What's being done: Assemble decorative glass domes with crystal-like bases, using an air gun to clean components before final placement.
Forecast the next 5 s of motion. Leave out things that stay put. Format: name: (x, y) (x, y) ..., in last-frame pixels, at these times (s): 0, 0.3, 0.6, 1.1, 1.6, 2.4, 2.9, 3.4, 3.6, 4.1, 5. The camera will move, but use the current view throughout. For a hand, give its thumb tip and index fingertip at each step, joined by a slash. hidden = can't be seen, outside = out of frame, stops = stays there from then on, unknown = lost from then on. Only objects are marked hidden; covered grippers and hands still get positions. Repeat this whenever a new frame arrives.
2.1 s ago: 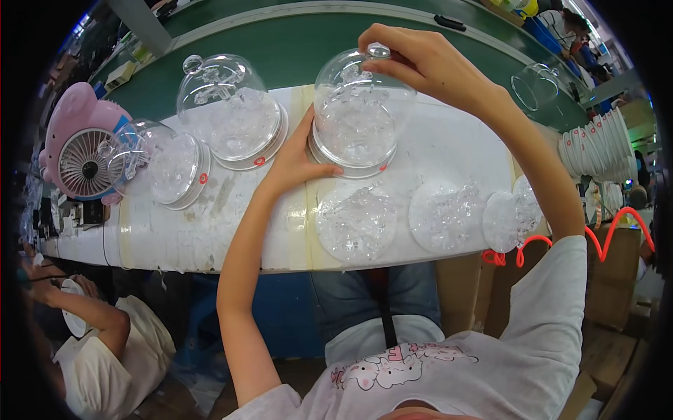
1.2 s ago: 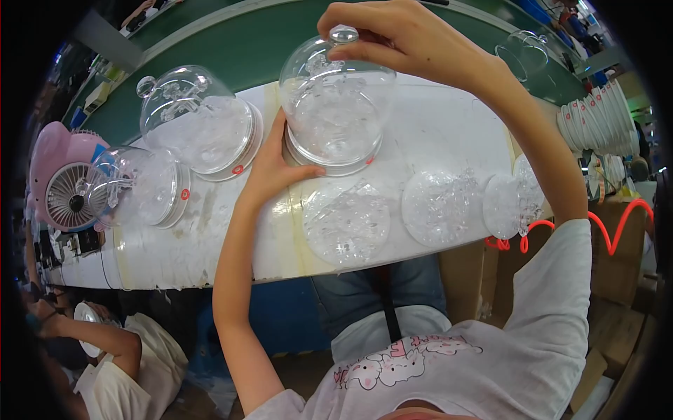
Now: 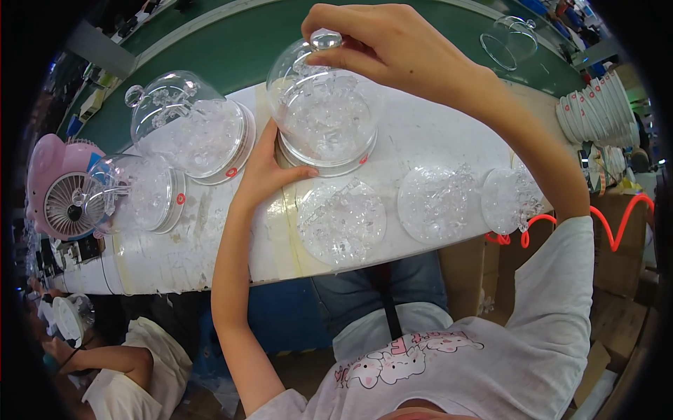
assembled glass dome ornament: (326, 110) (324, 110) (326, 109) (326, 112) (325, 111) (336, 91) (156, 242) (191, 251) (183, 249) (179, 253) (179, 253)
white ring base: hidden hidden hidden hidden hidden hidden hidden hidden hidden (616, 90) (384, 76)
right hand: (326, 51)/(332, 33) (324, 45)/(330, 30) (324, 46)/(328, 33) (315, 63)/(318, 41) (316, 87)/(310, 37) (382, 128)/(355, 81) (237, 212)/(180, 185) (212, 188)/(208, 182) outside (615, 97)/(617, 94) (419, 81)/(409, 74)

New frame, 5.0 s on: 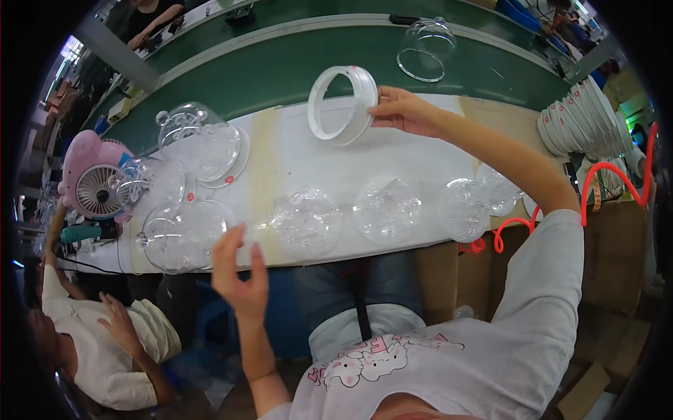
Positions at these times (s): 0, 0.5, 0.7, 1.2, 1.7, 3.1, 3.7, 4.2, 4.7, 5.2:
white ring base: (343, 105) (317, 134) (314, 127) (314, 127) (301, 149) (303, 155) (308, 156) (309, 158) (317, 150) (315, 153)
crystal ornament on clear disc: (307, 222) (307, 222) (307, 222) (326, 114) (324, 102) (309, 136) (304, 144) (306, 147) (314, 143) (318, 140)
left hand: (253, 246)/(241, 227) (229, 200)/(232, 183) (226, 153)/(230, 135) (231, 174)/(225, 158) (280, 172)/(293, 161) (305, 186)/(272, 128) (308, 187)/(280, 130) (308, 188)/(280, 129) (318, 181)/(294, 125) unknown
right hand: (369, 106)/(365, 101) (356, 135)/(340, 122) (308, 212)/(281, 194) (352, 68)/(335, 51) (335, 68)/(349, 73) (323, 86)/(317, 74) (300, 102)/(299, 98) (303, 104)/(302, 101) (313, 99)/(307, 93) outside

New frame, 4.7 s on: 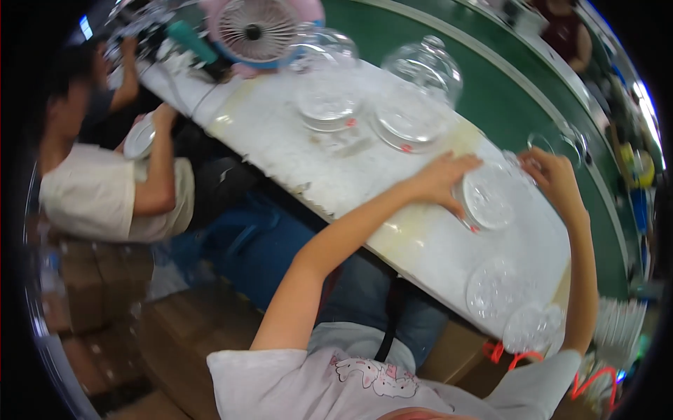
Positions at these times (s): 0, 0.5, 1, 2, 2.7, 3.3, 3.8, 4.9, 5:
clear glass dome with knob: (555, 152) (555, 152) (555, 152) (544, 134) (527, 177) (509, 180) stops

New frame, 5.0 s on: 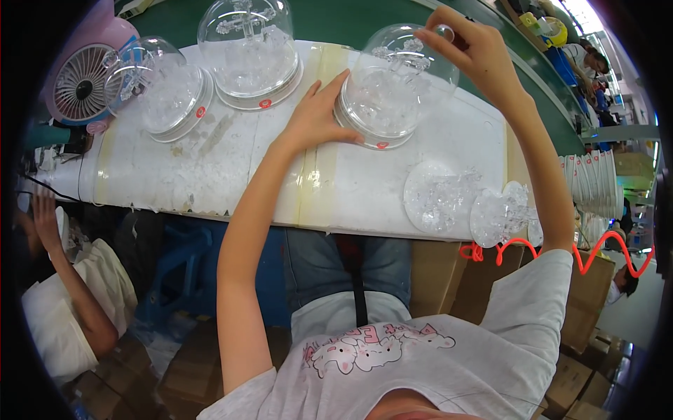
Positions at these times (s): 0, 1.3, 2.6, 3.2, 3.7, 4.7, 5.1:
clear glass dome with knob: (404, 79) (399, 81) (400, 88) (405, 83) (402, 80) (357, 83) (368, 85)
crystal ornament on clear disc: (386, 97) (387, 92) (382, 97) (384, 96) (382, 97) (369, 99) (374, 99)
right hand: (425, 38)/(436, 33) (442, 27)/(447, 25) (437, 44)/(440, 31) (441, 45)/(446, 36) (438, 47)/(440, 35) (420, 43)/(423, 31) (437, 52)/(440, 42)

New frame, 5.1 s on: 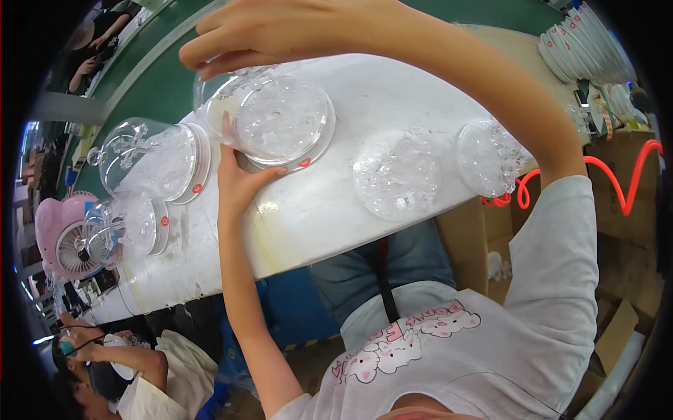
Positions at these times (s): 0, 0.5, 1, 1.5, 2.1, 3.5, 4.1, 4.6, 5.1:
clear glass dome with knob: (261, 110) (243, 110) (232, 118) (242, 104) (249, 104) (183, 250) stops
white ring base: (287, 126) (283, 128) (281, 133) (274, 135) (272, 137) (220, 240) stops
crystal ornament on clear disc: (279, 115) (269, 119) (264, 124) (257, 124) (254, 126) (204, 244) stops
white ring base: hidden hidden hidden hidden hidden hidden hidden (244, 87) (288, 120)
crystal ornament on clear disc: (396, 175) (396, 175) (396, 175) (396, 175) (396, 175) (396, 175) (396, 175) (396, 175) (397, 147)
left hand: (288, 172)/(229, 114) (306, 163)/(238, 116) (308, 160)/(236, 113) (299, 162)/(230, 112) (301, 164)/(231, 109) (223, 301)/(199, 287) (238, 179)/(206, 136) (310, 116)/(289, 81) (288, 166)/(277, 130)
right hand: (219, 73)/(222, 54) (225, 72)/(220, 58) (239, 85)/(217, 45) (233, 113)/(203, 58) (246, 117)/(210, 56) unknown

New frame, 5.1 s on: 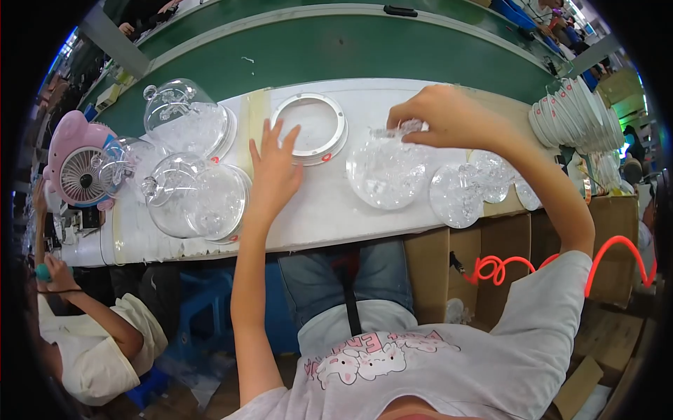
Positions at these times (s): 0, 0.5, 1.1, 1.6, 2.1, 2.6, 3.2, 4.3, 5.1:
crystal ornament on clear disc: (386, 166) (323, 107) (315, 114) (313, 117) (308, 123) (298, 117) (293, 123) (310, 115) (310, 115)
white ring base: hidden hidden hidden hidden hidden (594, 105) (586, 98) (427, 131) (409, 133)
crystal ornament on clear disc: (459, 194) (459, 194) (459, 194) (459, 194) (459, 194) (459, 194) (459, 194) (459, 194) (436, 120)
left hand: (297, 165)/(299, 132) (322, 168)/(266, 119) (324, 167)/(270, 116) (325, 169)/(273, 119) (316, 168)/(272, 123) (309, 168)/(268, 121) (305, 172)/(260, 121) (397, 159)/(401, 128) (397, 167)/(385, 112)
right hand: (409, 135)/(398, 125) (332, 73)/(326, 64) (310, 77)/(306, 72) (303, 85)/(299, 76) (300, 93)/(295, 77) (392, 36)/(388, 22) (588, 105)/(588, 105) (484, 194)/(456, 175) (456, 97)/(456, 88)

